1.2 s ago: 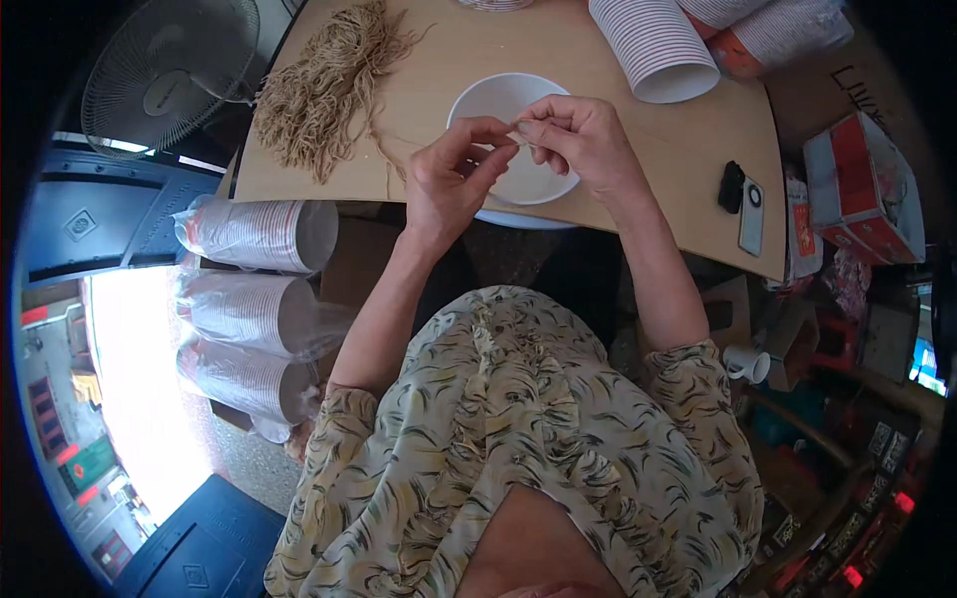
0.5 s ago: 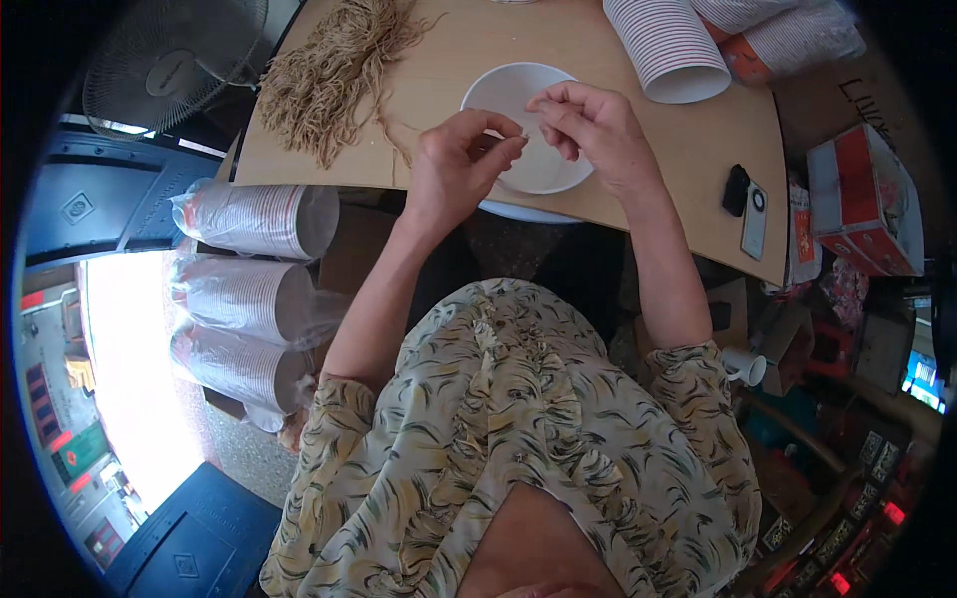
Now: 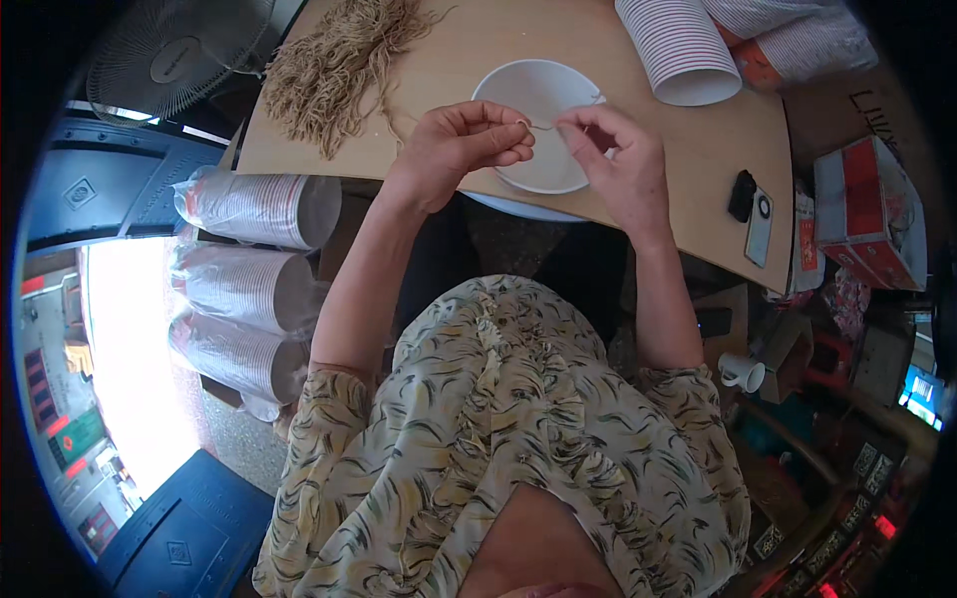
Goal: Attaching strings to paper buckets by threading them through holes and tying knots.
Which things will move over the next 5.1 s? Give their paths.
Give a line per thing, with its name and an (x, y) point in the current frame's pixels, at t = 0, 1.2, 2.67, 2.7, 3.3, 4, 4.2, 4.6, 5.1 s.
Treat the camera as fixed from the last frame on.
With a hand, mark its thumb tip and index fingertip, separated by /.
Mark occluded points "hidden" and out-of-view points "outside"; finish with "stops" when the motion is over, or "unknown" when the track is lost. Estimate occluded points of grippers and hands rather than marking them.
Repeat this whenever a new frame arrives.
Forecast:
piece of tan twine: (544, 127) (546, 136) (553, 141) (554, 141) (545, 147) (555, 147) (549, 145) (549, 145) (556, 142)
left hand: (516, 129)/(523, 127) (535, 145)/(536, 140) (532, 143)/(535, 139) (531, 143)/(534, 140) (535, 147)/(536, 141) (538, 148)/(534, 145) (538, 149)/(535, 146) (528, 145)/(535, 124) (522, 153)/(538, 114)
right hand: (566, 129)/(563, 117) (550, 142)/(550, 142) (571, 127)/(556, 124) (571, 125)/(557, 120) (550, 142)/(540, 132) (568, 133)/(558, 132) (559, 138)/(550, 135) (562, 135)/(555, 136) (574, 124)/(565, 130)

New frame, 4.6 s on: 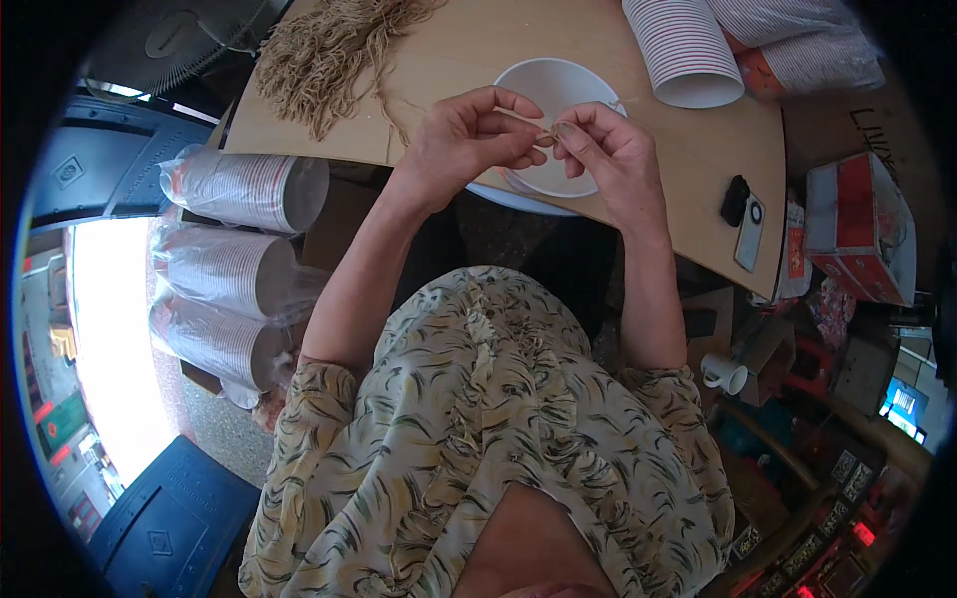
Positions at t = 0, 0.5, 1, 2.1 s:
orange and white paper bucket: (559, 126) (559, 126) (559, 126) (571, 108)
piece of tan twine: (549, 138) (556, 135) (558, 132) (510, 119)
left hand: (528, 136)/(537, 115) (521, 144)/(540, 105) (550, 146)/(547, 133) (500, 51)/(506, 36)
right hand: (563, 128)/(556, 129) (577, 118)/(566, 123) (570, 141)/(567, 138) (693, 121)/(655, 95)

